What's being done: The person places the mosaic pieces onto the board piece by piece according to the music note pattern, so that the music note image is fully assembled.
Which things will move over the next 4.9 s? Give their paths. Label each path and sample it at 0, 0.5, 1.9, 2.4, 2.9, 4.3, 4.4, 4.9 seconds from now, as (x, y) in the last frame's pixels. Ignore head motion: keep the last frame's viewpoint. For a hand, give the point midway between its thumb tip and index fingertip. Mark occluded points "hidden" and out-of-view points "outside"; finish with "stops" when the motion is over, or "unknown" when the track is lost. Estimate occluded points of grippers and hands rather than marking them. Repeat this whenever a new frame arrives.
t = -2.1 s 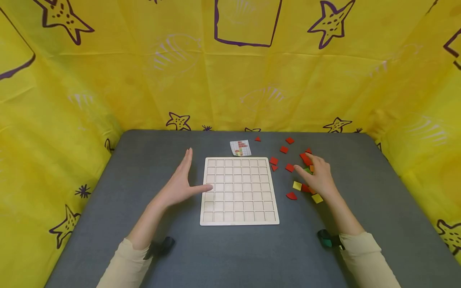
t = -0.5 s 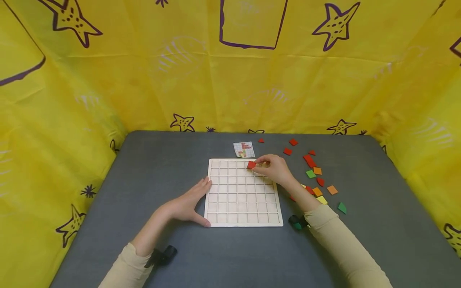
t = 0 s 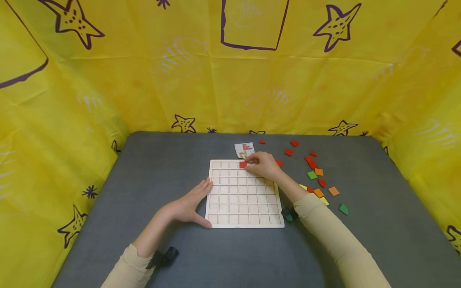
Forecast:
red triangle tile: hidden hidden (268, 163) (252, 164) stops
right hand: (243, 165) (251, 160) (266, 167) (251, 166) (250, 165) (279, 165) (279, 165) (277, 161)

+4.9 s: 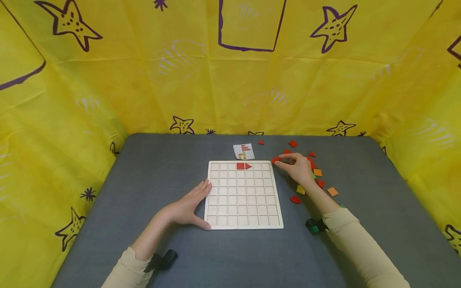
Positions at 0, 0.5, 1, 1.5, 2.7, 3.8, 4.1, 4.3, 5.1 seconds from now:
red square tile: (275, 160) (255, 165) (241, 173) stops
red square tile: (287, 151) (287, 151) (287, 151) (287, 151) (286, 153) (252, 173) stops
right hand: (276, 161) (255, 166) (241, 173) (251, 166) (288, 155) (252, 175) (249, 175) (249, 174) (263, 150)

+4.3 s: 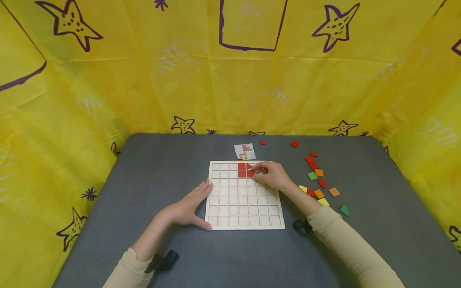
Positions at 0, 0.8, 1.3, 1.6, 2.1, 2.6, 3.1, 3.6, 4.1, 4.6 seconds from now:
red triangle tile: (262, 142) (262, 142) (261, 143) (261, 144) (262, 145) (263, 160) (258, 173) stops
right hand: (250, 175) (264, 150) (261, 142) (261, 143) (262, 146) (261, 161) (256, 175) (256, 175) (286, 166) (315, 167)

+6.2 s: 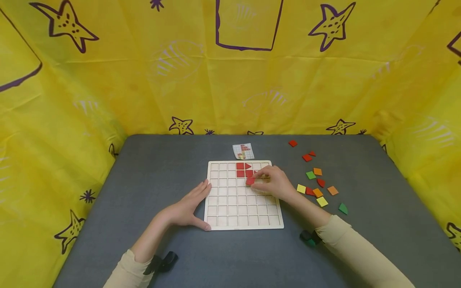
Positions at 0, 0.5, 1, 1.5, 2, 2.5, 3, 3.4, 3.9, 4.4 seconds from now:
red square tile: (250, 181) (241, 182) stops
red square tile: (307, 158) (307, 158) (307, 158) (307, 158) (306, 157) (304, 157) (283, 162) (264, 172) (251, 181) (250, 182)
right hand: (250, 183) (240, 183) (255, 175) (303, 162) (309, 159) (306, 160) (284, 165) (264, 175) (252, 183) (253, 177)

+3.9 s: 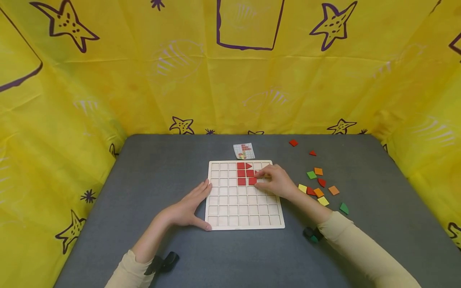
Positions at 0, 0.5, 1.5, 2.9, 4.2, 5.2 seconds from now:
red square tile: (293, 143) (293, 143) (293, 143) (282, 157) (260, 181) (260, 181)
right hand: (253, 182) (254, 177) (296, 147) (282, 160) (264, 178) (315, 152)

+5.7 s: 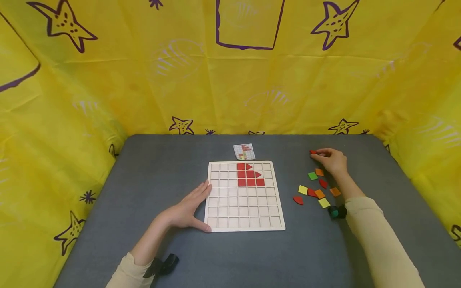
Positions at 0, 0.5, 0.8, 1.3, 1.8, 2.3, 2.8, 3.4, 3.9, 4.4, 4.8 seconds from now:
red triangle tile: (313, 152) (295, 158) (279, 170) (269, 182) (268, 182) (268, 182) (268, 182) (268, 182) (268, 182) (268, 182) hidden
orange square tile: (319, 172) (319, 172) (319, 172) (319, 172) (319, 172) (319, 172) (319, 172) (320, 172) (318, 173) (292, 174) (260, 186)
right hand: (314, 154) (295, 161) (278, 173) (268, 185) (265, 185) (267, 182) (295, 173) (320, 174) (320, 175) (293, 177) (261, 189)

